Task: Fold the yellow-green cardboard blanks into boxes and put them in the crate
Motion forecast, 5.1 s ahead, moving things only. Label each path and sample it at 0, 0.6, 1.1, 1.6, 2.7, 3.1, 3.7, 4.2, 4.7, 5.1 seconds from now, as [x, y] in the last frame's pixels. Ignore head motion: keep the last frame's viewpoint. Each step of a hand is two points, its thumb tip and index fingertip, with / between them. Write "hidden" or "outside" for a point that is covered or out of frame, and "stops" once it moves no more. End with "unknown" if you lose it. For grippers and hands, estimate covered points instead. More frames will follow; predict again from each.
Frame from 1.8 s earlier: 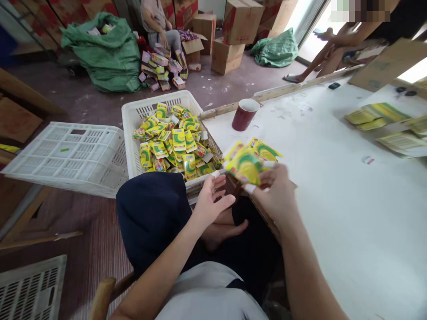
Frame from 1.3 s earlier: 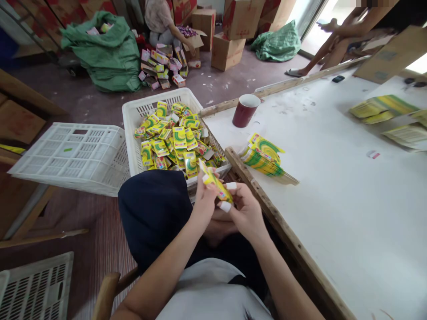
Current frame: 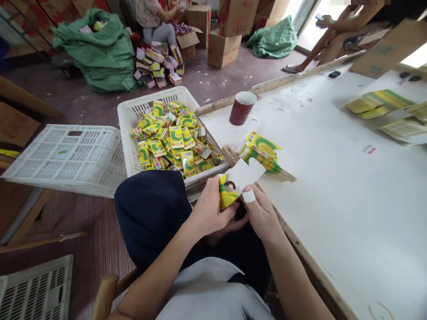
right hand: [245, 186]/[227, 182] [237, 186]/[225, 170] [240, 183]/[225, 170] [238, 187]/[228, 172] [229, 196]/[229, 171] [251, 186]/[233, 177] [229, 197]/[228, 176] [229, 200]/[217, 182] stops

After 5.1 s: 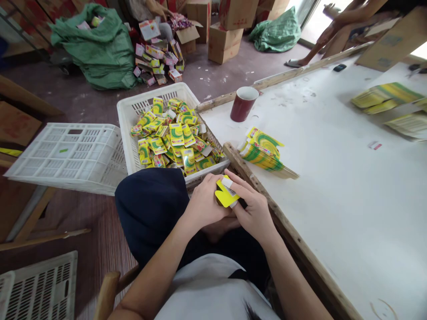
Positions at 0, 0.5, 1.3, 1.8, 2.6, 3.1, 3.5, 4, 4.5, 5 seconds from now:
right hand: [230, 197]/[217, 179] [230, 197]/[218, 178] [230, 198]/[218, 179] [231, 198]/[218, 179] [231, 196]/[218, 178] [228, 196]/[218, 178] [228, 196]/[217, 179] [238, 190]/[232, 170] [232, 198]/[232, 171] [231, 196]/[230, 174]

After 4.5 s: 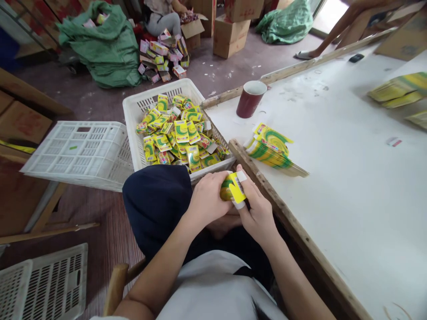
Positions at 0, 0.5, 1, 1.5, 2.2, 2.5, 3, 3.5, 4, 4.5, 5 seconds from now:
yellow-green cardboard box: [232, 188] [233, 188] [237, 184] [225, 190] [224, 178] [183, 148] [182, 153] stops
yellow-green cardboard box: [273, 138] [273, 138] [273, 138] [273, 138] [273, 138] [267, 141] [247, 145] [201, 176] [223, 181] [226, 193] [220, 187]
left hand: [231, 199]/[232, 178] [229, 200]/[231, 178] [228, 197]/[229, 176] [227, 202]/[226, 188] [220, 186]/[216, 167] [208, 163]/[195, 148] [226, 178]/[220, 160] [192, 168]/[202, 165] [227, 192]/[213, 161] [227, 198]/[232, 182] [219, 190]/[215, 172]
right hand: [238, 195]/[238, 168] [238, 193]/[236, 171] [245, 186]/[244, 169] [237, 193]/[227, 190] [241, 181]/[240, 163] [283, 151]/[284, 146] [256, 165]/[267, 158] [213, 189]/[216, 180] [243, 185]/[227, 191] [224, 179]/[217, 165] [225, 189]/[211, 171]

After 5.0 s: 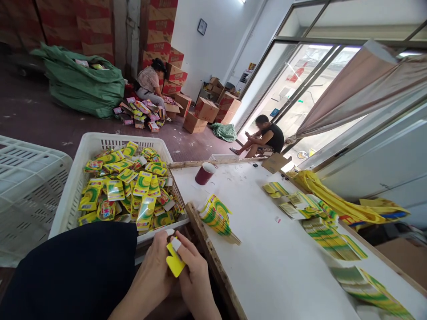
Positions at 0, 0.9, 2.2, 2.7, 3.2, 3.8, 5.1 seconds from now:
yellow-green cardboard box: [175, 258] [167, 216] [138, 215] [138, 215] [138, 215] [138, 215] hidden
yellow-green cardboard box: [219, 208] [219, 208] [154, 239] [179, 238] [194, 256] [186, 249] [153, 200]
left hand: [171, 261]/[172, 236] [172, 231]/[154, 205] [154, 226]/[159, 227] [180, 247]/[170, 214] [189, 262]/[197, 238] [177, 254]/[185, 228] [169, 227]/[161, 211]
right hand: [180, 260]/[171, 237] [206, 235]/[214, 218] [153, 257]/[162, 249] [201, 242]/[189, 246] [197, 238]/[192, 218] [189, 246]/[181, 226] [228, 231]/[224, 223]

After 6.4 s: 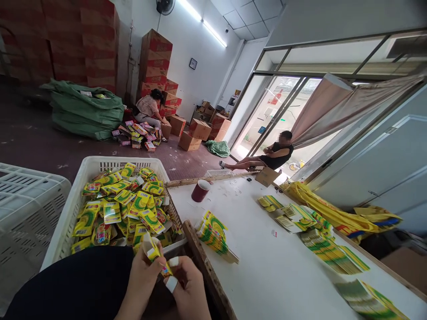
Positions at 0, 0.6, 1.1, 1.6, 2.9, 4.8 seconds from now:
yellow-green cardboard box: [159, 260] [186, 251] [181, 267] [181, 275] [180, 277] [149, 211]
yellow-green cardboard box: [215, 224] [215, 224] [215, 224] [215, 224] [215, 224] [164, 255]
left hand: [168, 249]/[160, 248] [169, 255]/[160, 231] [178, 280]/[178, 246] [176, 291]/[186, 255] [176, 288]/[181, 269] [156, 245]/[164, 241]
right hand: [162, 281]/[165, 275] [210, 262]/[198, 260] [196, 260]/[192, 242] [188, 258]/[183, 245] [183, 288]/[183, 283] [164, 275]/[169, 266]

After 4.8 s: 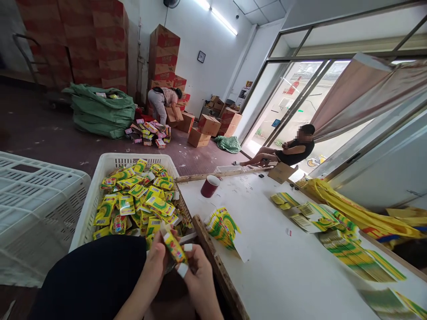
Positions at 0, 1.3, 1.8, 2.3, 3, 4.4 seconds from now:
yellow-green cardboard box: [173, 246] [188, 267] [185, 259] [188, 268] [138, 207] [138, 207]
yellow-green cardboard box: [225, 221] [225, 221] [225, 221] [225, 221] [228, 226] [191, 257]
left hand: [166, 236]/[174, 233] [185, 277]/[194, 254] [179, 272]/[187, 251] [184, 281]/[188, 265] [179, 235]/[160, 217] [178, 242]/[180, 238]
right hand: [174, 265]/[178, 257] [190, 258]/[185, 243] [193, 262]/[192, 240] [189, 279]/[187, 271] [236, 240]/[238, 232] [203, 263]/[198, 261]

